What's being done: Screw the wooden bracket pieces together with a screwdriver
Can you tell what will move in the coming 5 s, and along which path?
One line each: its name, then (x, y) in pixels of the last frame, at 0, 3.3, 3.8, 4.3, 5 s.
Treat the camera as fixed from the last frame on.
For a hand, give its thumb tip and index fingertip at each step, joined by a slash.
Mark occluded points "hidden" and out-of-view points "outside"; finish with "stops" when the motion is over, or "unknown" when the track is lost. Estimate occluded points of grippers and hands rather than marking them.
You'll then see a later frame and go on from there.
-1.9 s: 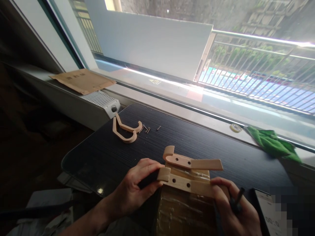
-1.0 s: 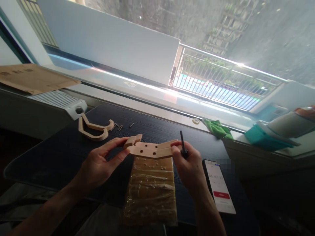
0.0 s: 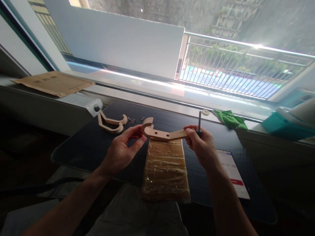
wooden hook bracket: (167, 136) hidden hidden (164, 150) (170, 148)
black screwdriver: (199, 127) hidden hidden (181, 147) (180, 145)
left hand: (145, 138)/(145, 126) (127, 136)/(129, 129) (143, 109)/(142, 106) (148, 114)/(147, 111) (168, 147)/(164, 150)

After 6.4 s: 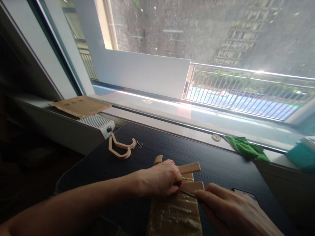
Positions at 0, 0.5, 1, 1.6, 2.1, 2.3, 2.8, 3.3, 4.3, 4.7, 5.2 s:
black screwdriver: (195, 196) (189, 189) (186, 184) (183, 179) (183, 179) (186, 177) (183, 179) (180, 179) (181, 177) (185, 176) (180, 178)
right hand: (209, 207)/(199, 209) (199, 195)/(183, 191) (193, 189)/(189, 202) (187, 183)/(188, 187) (186, 173)/(196, 185) (195, 178)/(187, 183) (193, 175)/(193, 188) (188, 177)/(192, 186) (189, 179)/(190, 188) (192, 177)/(189, 180) (185, 177)/(195, 187)

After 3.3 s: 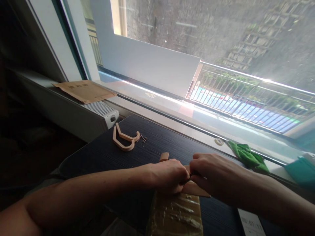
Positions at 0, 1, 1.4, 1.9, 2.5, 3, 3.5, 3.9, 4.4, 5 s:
right hand: (198, 178)/(201, 188) (200, 180)/(201, 190) (202, 179)/(199, 181) (195, 178)/(204, 189) (195, 181)/(201, 191) (198, 179)/(198, 188) (195, 182)/(195, 191) (201, 183)/(198, 190) (202, 181)/(201, 186) (201, 181)/(199, 186)

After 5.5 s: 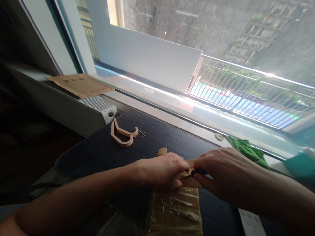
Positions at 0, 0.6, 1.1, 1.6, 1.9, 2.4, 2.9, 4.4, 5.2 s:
wooden hook bracket: (185, 182) (179, 181) (178, 180) (178, 181) (178, 182) (184, 185) (184, 185) (183, 184) (182, 183)
black screwdriver: (194, 173) (192, 174) (188, 174) (187, 175) (188, 175) (191, 178) (191, 175) (190, 174) (194, 171)
left hand: (180, 184)/(185, 183) (167, 181)/(174, 183) (172, 181)/(180, 185) (171, 182)/(177, 186) (172, 186)/(183, 181) (183, 182)/(181, 185) (183, 180)/(182, 183) (183, 180)/(182, 185) (180, 184)/(185, 181)
right hand: (198, 173)/(205, 184) (198, 179)/(208, 196) (195, 177)/(203, 195) (193, 181)/(199, 196) (193, 177)/(198, 190) (195, 180)/(199, 193) (199, 178)/(199, 182) (198, 176)/(201, 183) (199, 171)/(207, 180)

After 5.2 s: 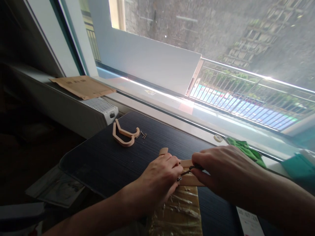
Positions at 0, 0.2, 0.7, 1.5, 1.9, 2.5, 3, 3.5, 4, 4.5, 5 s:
black screwdriver: (192, 168) (196, 167) (197, 176) (193, 175) (192, 174) (190, 172) (187, 168) (187, 169) (187, 167) (188, 169) (186, 166)
left hand: (180, 181)/(184, 178) (172, 181)/(182, 173) (162, 178)/(177, 166) (177, 218)/(184, 184) (177, 214)/(183, 182) (183, 215)/(184, 182) (180, 216)/(183, 183) (181, 224)/(181, 188) (182, 227)/(181, 190) stops
right hand: (197, 168)/(204, 177) (201, 168)/(209, 178) (204, 175)/(205, 182) (200, 174)/(200, 178) (198, 172)/(198, 176) (195, 171)/(195, 176) (190, 164)/(192, 167) (196, 167)/(198, 175) (198, 166)/(193, 171) (197, 167)/(193, 171) (191, 165)/(190, 166)

